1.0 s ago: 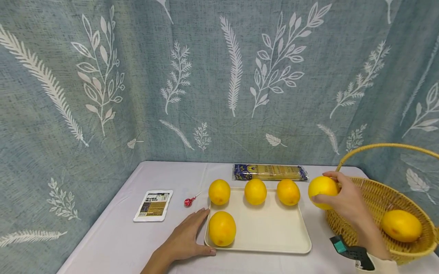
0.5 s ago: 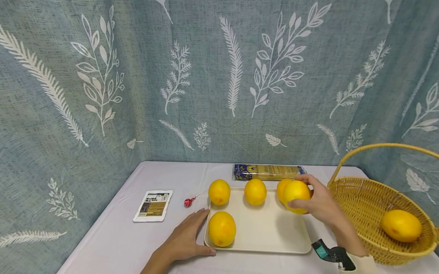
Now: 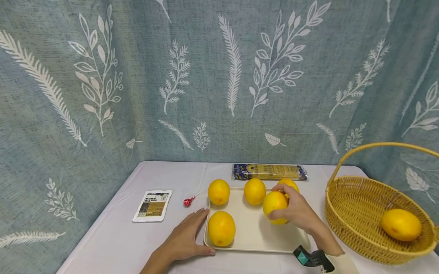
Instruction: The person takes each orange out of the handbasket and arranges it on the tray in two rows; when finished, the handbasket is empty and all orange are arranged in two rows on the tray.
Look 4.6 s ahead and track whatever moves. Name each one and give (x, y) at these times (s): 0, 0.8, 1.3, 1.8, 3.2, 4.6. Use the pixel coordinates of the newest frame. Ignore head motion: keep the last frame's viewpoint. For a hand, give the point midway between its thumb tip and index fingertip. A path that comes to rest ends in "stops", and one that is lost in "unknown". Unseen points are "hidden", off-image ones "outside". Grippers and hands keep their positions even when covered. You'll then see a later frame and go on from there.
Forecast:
orange: (276, 208) (259, 225) stops
orange: (401, 225) (401, 225) (401, 225) (401, 225) hidden (383, 217)
right hand: (260, 200) (244, 216) (243, 218) (243, 217) (354, 191) (367, 208)

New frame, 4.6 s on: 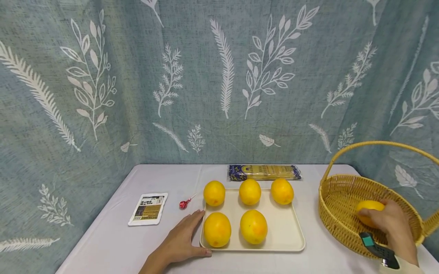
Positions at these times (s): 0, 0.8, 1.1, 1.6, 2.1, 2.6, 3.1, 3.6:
orange: (373, 214) (355, 194) (347, 190) (328, 187) (306, 190) (287, 207) (291, 225) hidden
right hand: (359, 206) (342, 185) (335, 184) (315, 182) (292, 185) (276, 202) (280, 218) unknown

